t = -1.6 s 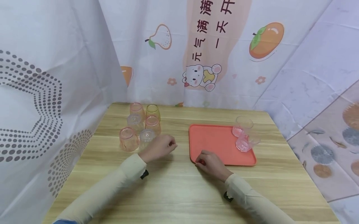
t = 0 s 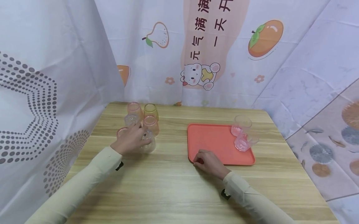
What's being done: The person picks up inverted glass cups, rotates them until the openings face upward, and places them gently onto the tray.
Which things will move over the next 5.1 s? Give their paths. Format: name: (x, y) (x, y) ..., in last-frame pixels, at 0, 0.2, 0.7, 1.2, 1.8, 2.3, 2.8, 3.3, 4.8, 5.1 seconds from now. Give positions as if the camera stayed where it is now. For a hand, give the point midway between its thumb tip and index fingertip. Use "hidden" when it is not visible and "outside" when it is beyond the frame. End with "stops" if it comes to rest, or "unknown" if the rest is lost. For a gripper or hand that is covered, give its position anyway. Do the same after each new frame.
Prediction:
clear glass cup: (148, 142) (148, 142) (150, 144) (155, 142) (159, 144) (162, 144) (166, 145) (170, 145) (183, 143) (186, 143)
left hand: (147, 136) (147, 136) (148, 140) (152, 139) (157, 142) (161, 141) (166, 141) (172, 141) (177, 145) (178, 148)
right hand: (193, 166) (193, 166) (193, 166) (192, 166) (193, 166) (193, 166) (192, 165) (190, 157) (194, 150) (196, 149)

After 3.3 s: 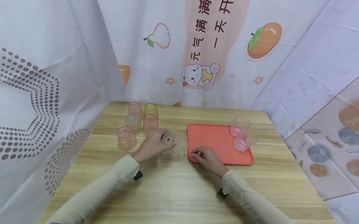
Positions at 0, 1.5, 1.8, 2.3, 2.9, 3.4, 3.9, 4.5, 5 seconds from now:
clear glass cup: (170, 144) (183, 143) (186, 142) (193, 140) (204, 134) (209, 133) (214, 130) (219, 127) (221, 126)
left hand: (172, 140) (177, 144) (178, 147) (178, 155) (184, 158) stops
right hand: (189, 156) (194, 149) (195, 148) (202, 146) (212, 141) (216, 140) (220, 136) (223, 131) (223, 130)

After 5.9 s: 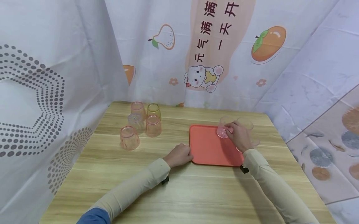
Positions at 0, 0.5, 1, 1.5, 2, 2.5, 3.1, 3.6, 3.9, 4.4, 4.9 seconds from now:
pink glass cup: (130, 138) (130, 138) (130, 138) (130, 138) (130, 138) (130, 138) (130, 138) (130, 138) (137, 138) stops
left hand: (188, 159) (189, 159) (189, 159) (189, 159) (189, 159) (179, 149) (150, 132) (134, 129) (131, 131) (131, 134) (131, 135)
right hand: (225, 129) (221, 135) (212, 147) (202, 159) (198, 165) stops

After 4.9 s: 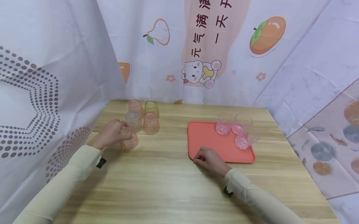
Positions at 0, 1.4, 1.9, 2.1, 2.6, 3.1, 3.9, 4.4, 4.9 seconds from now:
pink glass cup: (130, 138) (144, 140) (152, 141) (155, 142) (161, 144) (167, 146) (174, 147) (177, 148) (183, 145)
left hand: (128, 133) (142, 136) (149, 138) (151, 138) (159, 139) (165, 142) (172, 141) (173, 142) (173, 147)
right hand: (193, 163) (193, 163) (193, 163) (193, 163) (193, 163) (190, 159) (188, 152) (189, 149) (193, 147)

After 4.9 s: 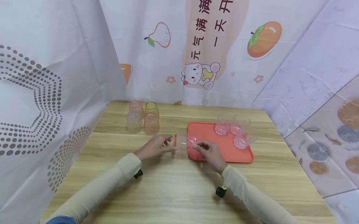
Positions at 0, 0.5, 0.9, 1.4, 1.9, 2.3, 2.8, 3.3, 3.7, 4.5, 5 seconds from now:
pink glass cup: (184, 143) (189, 139) (194, 136) (200, 132) (203, 129) (204, 126) (206, 124) stops
left hand: (174, 146) (174, 152) (179, 156) (184, 156) stops
right hand: (193, 147) (197, 144) (201, 142) (205, 138) (207, 134) (208, 131) (206, 127) (206, 125) (206, 125) (202, 139) (195, 154)

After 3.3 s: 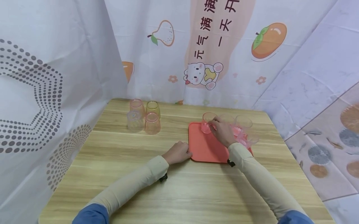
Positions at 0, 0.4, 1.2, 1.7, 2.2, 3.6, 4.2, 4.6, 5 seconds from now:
left hand: (187, 156) (187, 156) (187, 156) (187, 156) (187, 156) (153, 116) (152, 119) stops
right hand: (208, 126) (208, 125) (204, 140) (197, 155) (195, 161) stops

